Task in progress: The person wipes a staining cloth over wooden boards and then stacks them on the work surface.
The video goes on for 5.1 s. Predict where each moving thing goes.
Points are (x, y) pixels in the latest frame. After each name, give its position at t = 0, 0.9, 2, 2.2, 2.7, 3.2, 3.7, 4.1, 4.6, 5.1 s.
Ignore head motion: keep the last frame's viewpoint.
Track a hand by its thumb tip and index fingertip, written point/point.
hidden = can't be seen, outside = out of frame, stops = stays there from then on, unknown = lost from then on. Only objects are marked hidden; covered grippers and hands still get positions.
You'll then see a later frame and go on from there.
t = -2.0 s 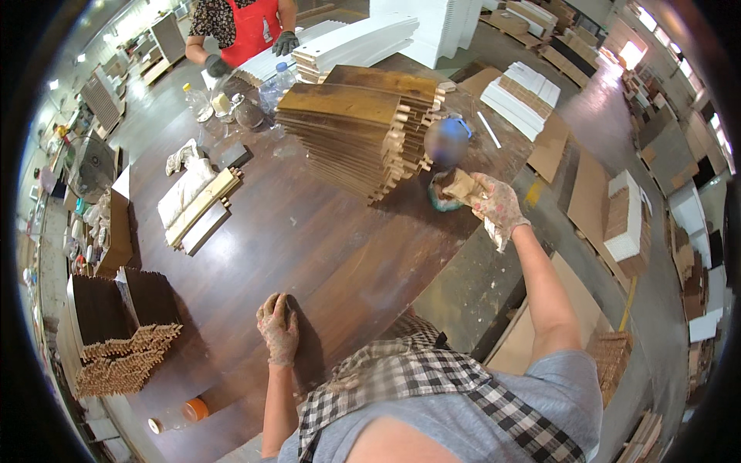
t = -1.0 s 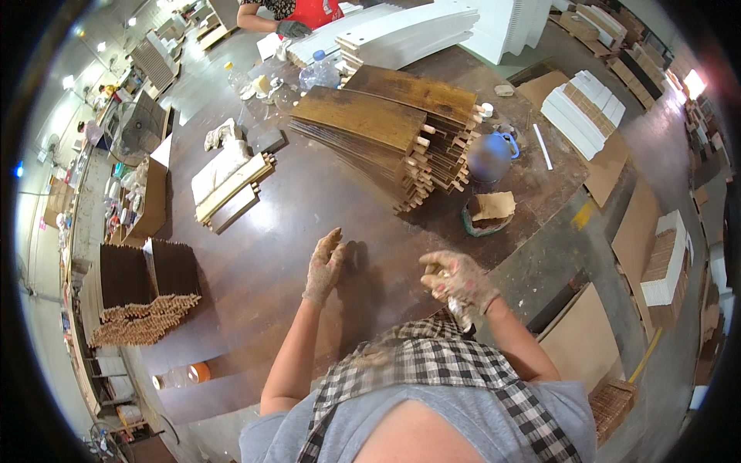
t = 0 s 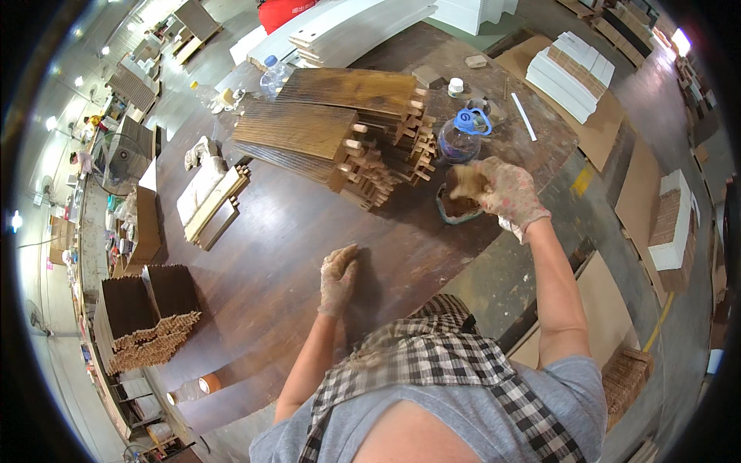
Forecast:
stained white cloth: (511, 226) (508, 241) (425, 284) (395, 263) (393, 262) (383, 275) (354, 295) (337, 313) (379, 265) (379, 258)
stack of brown pegged wooden boards: (303, 145) (303, 145) (303, 145) (318, 146) (325, 146) (296, 174) (245, 245) (229, 284) (218, 298) (218, 298)
left hand: (354, 263)/(354, 247) (351, 259)/(352, 246) (303, 189)/(309, 180) (304, 161)/(318, 156) (315, 169)/(322, 162) (297, 197)/(305, 192) (281, 271)/(272, 261) (276, 310)/(265, 302) (229, 321)/(231, 306) (220, 372)/(164, 326)
right hand: (483, 194)/(475, 166) (485, 208)/(477, 180) (401, 243)/(405, 217) (380, 225)/(386, 206) (377, 225)/(384, 211) (360, 236)/(365, 226) (324, 265)/(326, 246) (306, 289)/(306, 273) (352, 233)/(357, 215) (253, 300)/(245, 219)

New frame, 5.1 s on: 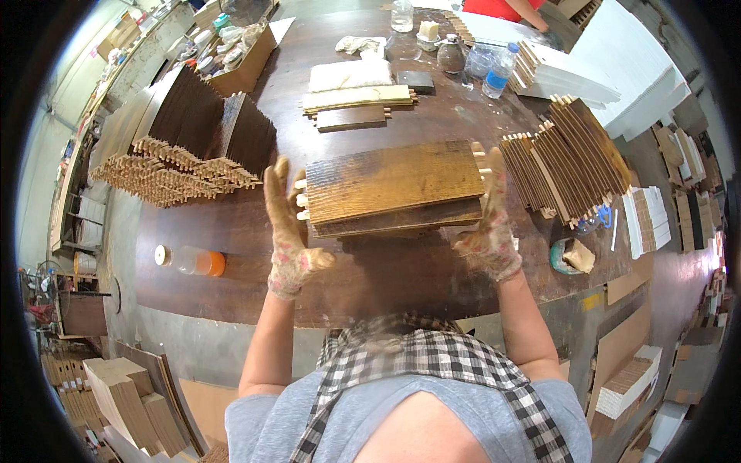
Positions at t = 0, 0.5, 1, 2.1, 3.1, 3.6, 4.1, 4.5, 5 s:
stack of brown pegged wooden boards: (395, 190) (391, 185) (398, 163) (390, 178) (387, 190) (387, 195) (385, 198) (385, 200) (384, 190)
left hand: (339, 272)/(268, 167) (313, 188)/(326, 167) (319, 147)/(337, 140) (354, 184)/(346, 118) (348, 157)/(353, 149) (352, 173)/(356, 143) (340, 160)/(333, 118) (345, 152)/(322, 118) (316, 81)/(302, 75)
right hand: (466, 223)/(495, 152) (467, 197)/(449, 175) (471, 177)/(456, 145) (435, 158)/(446, 120) (427, 168)/(417, 148) (420, 169)/(412, 142) (400, 149)/(392, 115) (393, 144)/(394, 106) (389, 151)/(391, 110)

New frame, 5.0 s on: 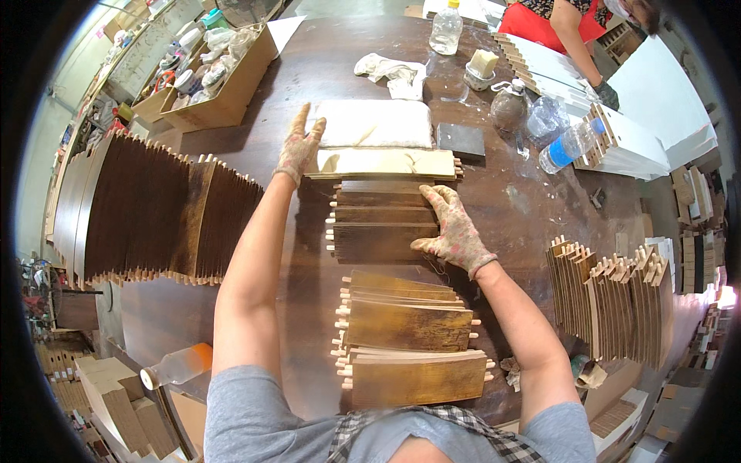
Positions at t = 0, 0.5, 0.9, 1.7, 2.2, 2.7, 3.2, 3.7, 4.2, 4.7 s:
stack of brown pegged wooden boards: (405, 303) (404, 304) (402, 309) (403, 304) (401, 288) (392, 286) (396, 309) (396, 288) (402, 343) (399, 336)
left hand: (324, 122)/(306, 107) (347, 134)/(328, 111) (297, 197)/(292, 176) (357, 307)/(338, 266) (344, 259)/(349, 276) (317, 255)/(334, 269) (338, 297)/(339, 292) (300, 292)/(301, 272) (343, 380)/(347, 320) (344, 326)/(355, 351)
right hand: (416, 245)/(426, 186) (421, 237)/(422, 191) (421, 235)/(439, 179) (447, 303)/(448, 271) (453, 263)/(437, 277) (469, 242)/(443, 262) (450, 298)/(449, 289) (487, 287)/(472, 280) (471, 365)/(457, 332) (461, 319)/(435, 340)

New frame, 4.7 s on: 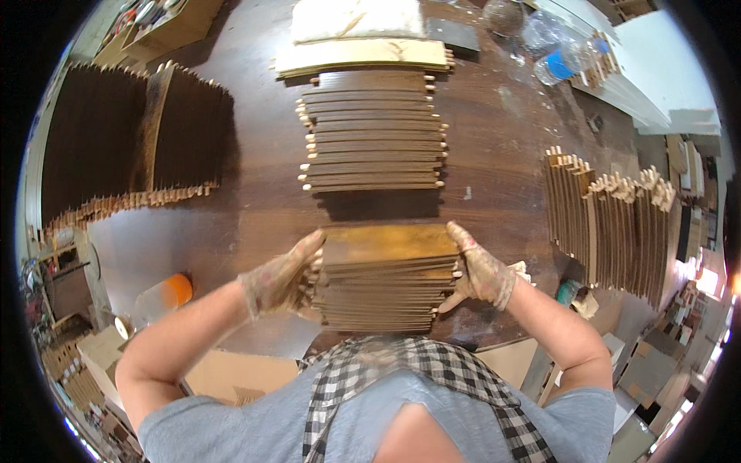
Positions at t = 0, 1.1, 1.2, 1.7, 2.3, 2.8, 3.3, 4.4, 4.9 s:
stack of brown pegged wooden boards: (382, 243) (379, 205) (379, 193) (379, 193) (377, 197) (378, 196) (379, 191) (381, 189) (383, 184)
left hand: (320, 231)/(335, 262) (321, 308)/(304, 281) (312, 296)/(296, 268) (288, 196)/(257, 166) (330, 142)/(304, 106) (336, 121)/(302, 96) (329, 191)/(291, 143) (299, 156)/(301, 140) (302, 156)/(308, 144)
right hand: (450, 223)/(421, 248) (445, 299)/(447, 278) (453, 287)/(451, 269) (466, 199)/(483, 168) (414, 143)/(430, 105) (413, 121)/(433, 91) (436, 182)/(462, 138) (457, 173)/(449, 156) (459, 171)/(452, 160)

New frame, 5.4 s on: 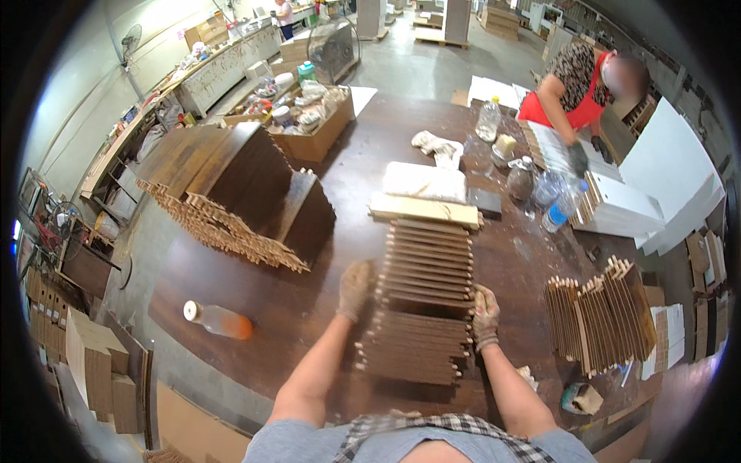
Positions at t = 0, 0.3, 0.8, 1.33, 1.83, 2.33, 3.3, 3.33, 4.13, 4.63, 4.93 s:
stack of brown pegged wooden boards: (423, 303) (418, 305) (424, 312) (420, 322) (420, 326) (421, 322) (420, 329) (419, 330) (425, 316) (423, 310) (421, 310)
left hand: (367, 268)/(372, 267) (354, 305)/(351, 289) (387, 340)/(369, 313) (381, 395)/(355, 346) (368, 401)/(351, 365) (363, 388)/(343, 357) (380, 402)/(363, 367) (381, 401)/(364, 368) (393, 395)/(396, 365) (386, 375)/(358, 332) (381, 310)/(373, 283)
right hand: (478, 294)/(475, 287) (475, 310)/(479, 297) (449, 350)/(469, 327) (446, 390)/(473, 360) (443, 406)/(460, 387) (462, 390)/(470, 375) (445, 416)/(459, 396) (445, 416)/(457, 399) (420, 354)/(439, 318) (463, 309)/(482, 288) (458, 311)/(476, 289)

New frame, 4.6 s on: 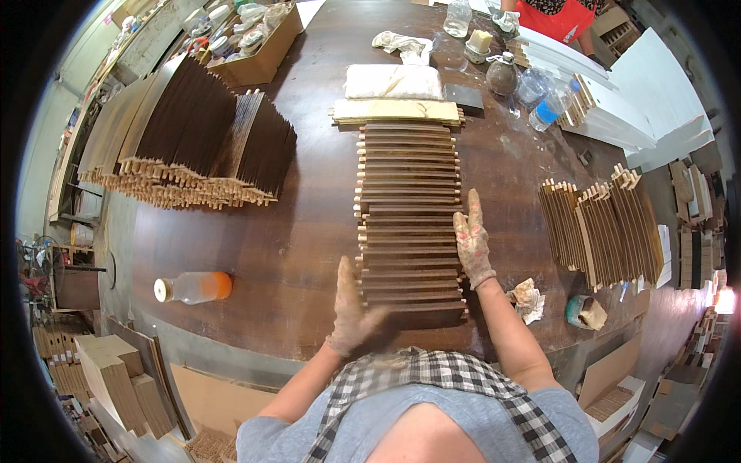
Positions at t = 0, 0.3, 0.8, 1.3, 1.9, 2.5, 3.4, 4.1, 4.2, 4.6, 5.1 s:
stack of brown pegged wooden boards: (409, 222) (407, 225) (408, 224) (408, 225) (408, 229) (411, 237) (408, 214) (408, 204) (407, 204) (407, 210) (407, 210)
left hand: (382, 302)/(342, 260) (362, 230)/(348, 201) (363, 163)/(347, 142) (355, 168)/(339, 150) (388, 346)/(354, 300) (382, 342)/(358, 309) (385, 308)/(353, 269) (389, 302)/(358, 267) (389, 301)/(358, 267) (385, 303)/(353, 268) (414, 336)/(424, 318)
right hand: (454, 216)/(471, 191) (448, 219)/(464, 193) (450, 162)/(464, 145) (388, 173)/(399, 137) (387, 200)/(398, 159) (453, 332)/(464, 322) (437, 309)/(466, 268) (392, 254)/(414, 217) (389, 253)/(412, 214) (405, 278)/(424, 246) (567, 329)/(587, 321)

